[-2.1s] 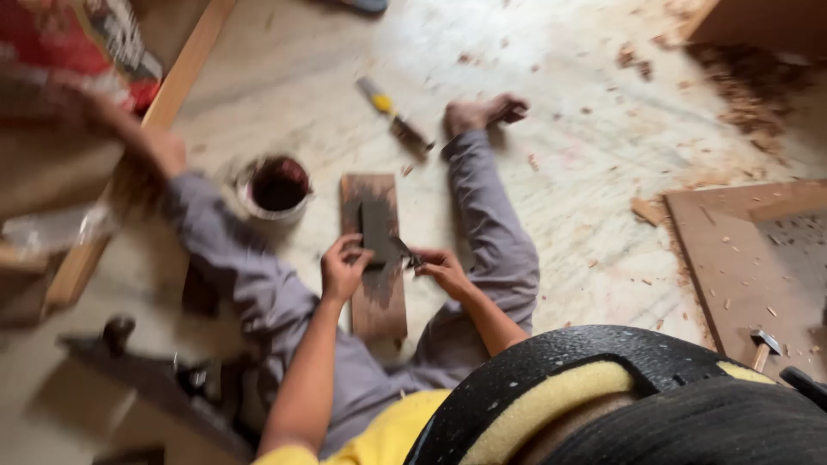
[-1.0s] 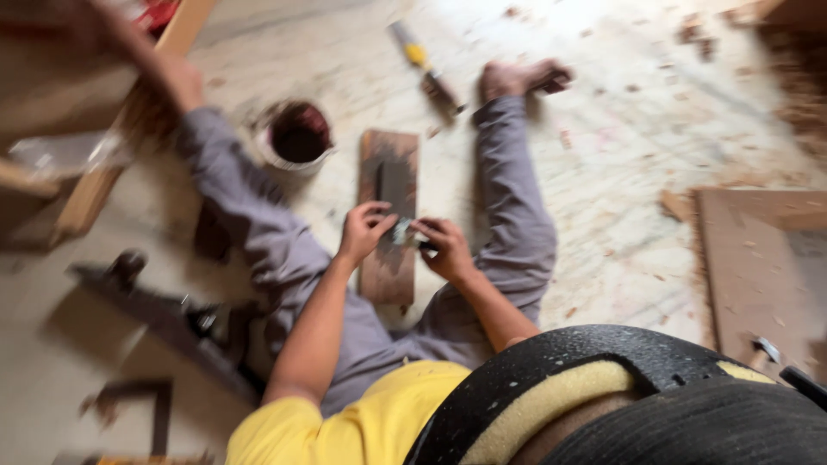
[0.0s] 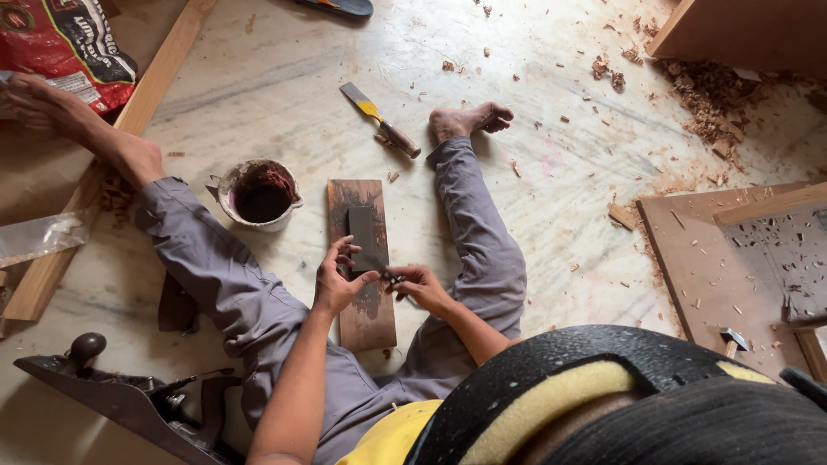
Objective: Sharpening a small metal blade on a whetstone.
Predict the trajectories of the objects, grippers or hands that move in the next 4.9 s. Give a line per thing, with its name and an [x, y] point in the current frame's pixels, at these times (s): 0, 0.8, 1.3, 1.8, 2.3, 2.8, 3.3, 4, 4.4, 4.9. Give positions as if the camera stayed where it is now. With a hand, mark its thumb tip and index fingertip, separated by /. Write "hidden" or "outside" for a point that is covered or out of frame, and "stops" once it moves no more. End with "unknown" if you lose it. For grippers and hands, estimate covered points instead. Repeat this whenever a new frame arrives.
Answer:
small flat metal plane blade: [386, 275] [394, 291] [396, 302] [389, 275] [389, 282] [389, 288] [383, 287] [371, 251] [365, 245] [372, 253]
left hand: [377, 275]/[350, 237] [370, 266]/[357, 244] [370, 270]/[353, 247] [359, 269]/[353, 247] [362, 279]/[354, 247] [362, 272]/[349, 247] [351, 262]/[344, 245] [360, 279]/[350, 242] [358, 275]/[344, 237] [363, 298]/[348, 254]
right hand: [397, 282]/[386, 266] [393, 282]/[375, 278] [389, 288]/[378, 272] [389, 291]/[384, 259] [398, 299]/[383, 263] [398, 301]/[379, 269] [388, 297]/[375, 269] [364, 248]/[351, 229] [358, 241]/[343, 218] [367, 256]/[362, 237]

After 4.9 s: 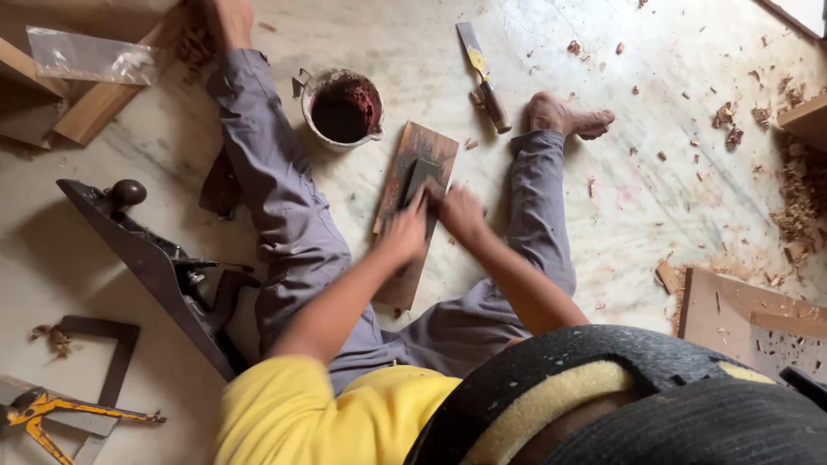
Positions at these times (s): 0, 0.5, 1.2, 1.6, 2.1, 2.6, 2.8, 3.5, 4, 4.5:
small flat metal plane blade: [439, 207] [436, 221] [462, 185] [461, 193] [464, 181] [462, 175] [455, 225] [461, 194] [456, 215] [450, 227]
left hand: [415, 246]/[419, 197] [428, 268]/[421, 204] [431, 224]/[432, 172] [429, 233]/[427, 190] [441, 229]/[428, 174] [442, 223]/[425, 162] [434, 277]/[417, 209] [441, 234]/[428, 186] [427, 258]/[422, 221] [425, 275]/[411, 243]
right hand: [432, 206]/[436, 186] [427, 220]/[427, 189] [439, 179]/[437, 153] [441, 188]/[438, 163] [439, 182]/[437, 158] [436, 175]/[436, 151] [430, 223]/[419, 197] [440, 186]/[438, 166] [438, 208]/[434, 186] [429, 226]/[421, 198]

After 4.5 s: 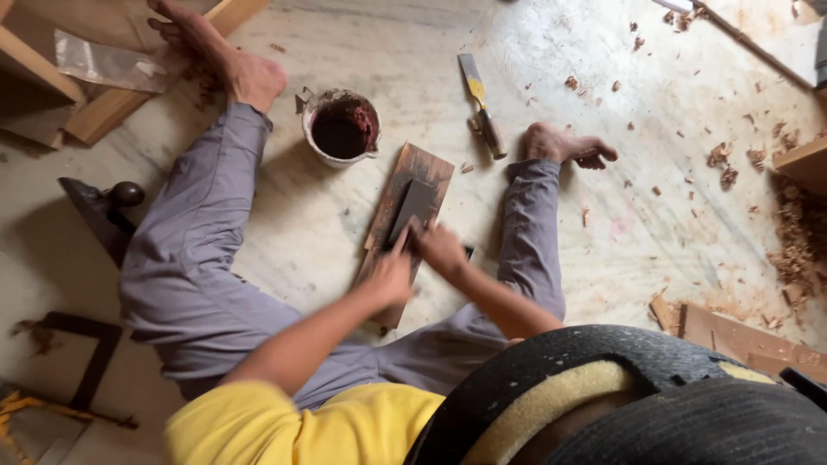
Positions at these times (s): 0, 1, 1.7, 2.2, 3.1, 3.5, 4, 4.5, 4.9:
small flat metal plane blade: [441, 245] [442, 235] [423, 235] [420, 233] [466, 228] [474, 194] [463, 190] [413, 214] [367, 236]
left hand: [414, 293]/[402, 260] [424, 293]/[402, 230] [430, 297]/[400, 249] [413, 284]/[394, 226] [449, 276]/[433, 205] [448, 244]/[439, 173] [453, 229]/[435, 172] [319, 124]/[295, 121] [363, 287]/[325, 228]
right hand: [420, 243]/[414, 214] [415, 236]/[412, 206] [414, 245]/[408, 218] [421, 254]/[410, 228] [447, 225]/[439, 194] [439, 204]/[445, 164] [459, 204]/[465, 185] [282, 240]/[252, 225] [355, 233]/[326, 208]

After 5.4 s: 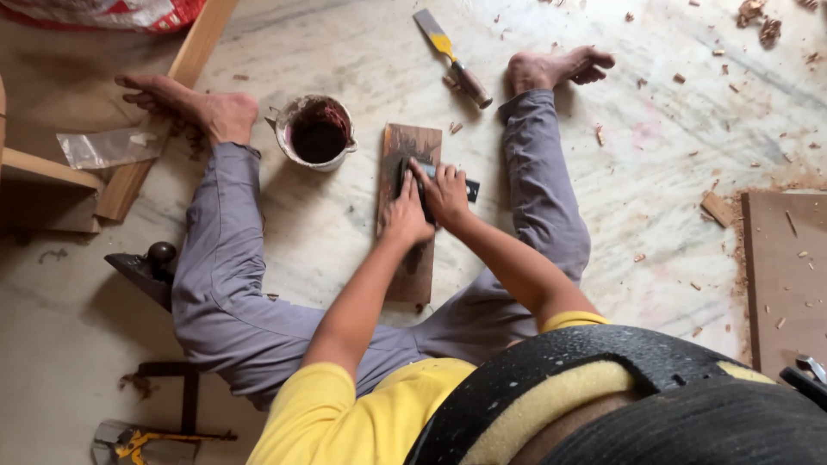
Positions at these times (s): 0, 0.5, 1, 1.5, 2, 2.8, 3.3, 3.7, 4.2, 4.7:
small flat metal plane blade: [446, 183] [448, 174] [440, 220] [449, 190] [445, 217] [449, 185] [452, 187] [443, 187] [460, 191] [458, 195]
left hand: [434, 234]/[408, 176] [441, 233]/[407, 172] [442, 267]/[416, 216] [436, 244]/[417, 185] [445, 272]/[415, 206] [437, 242]/[417, 181] [442, 247]/[418, 187] [441, 235]/[413, 179] [450, 248]/[423, 186] [451, 254]/[425, 190]
right hand: [431, 190]/[413, 160] [433, 183]/[412, 154] [444, 218]/[426, 199] [431, 199]/[426, 170] [436, 220]/[424, 192] [427, 199]/[425, 167] [430, 201]/[427, 172] [422, 197]/[418, 166] [435, 207]/[431, 177] [436, 208]/[432, 179]

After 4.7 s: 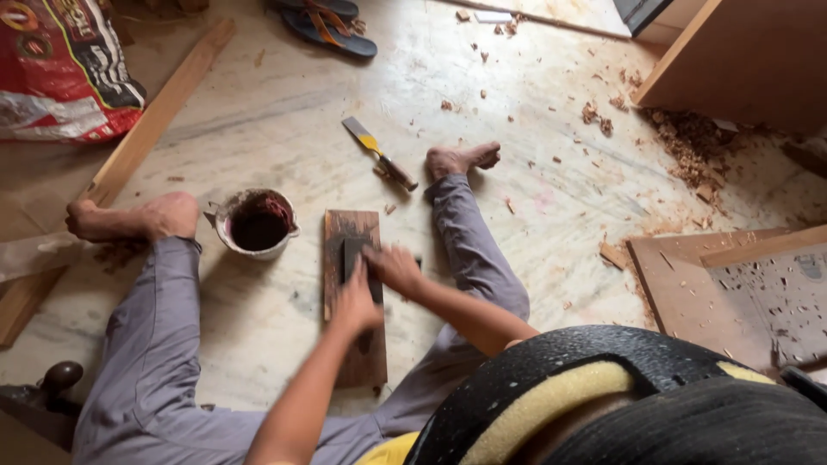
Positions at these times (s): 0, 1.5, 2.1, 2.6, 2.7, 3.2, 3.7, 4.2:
left hand: [391, 318]/[359, 259] [127, 314]/[47, 288] [152, 285]/[133, 238] [321, 340]/[316, 314] [326, 350]/[321, 323] [332, 355]/[326, 320] [341, 361]/[336, 319] [341, 353]/[340, 306]
right hand: [372, 276]/[365, 248] [374, 262]/[384, 239] [382, 266]/[391, 245] [389, 266]/[397, 244] [389, 266]/[397, 245] stops

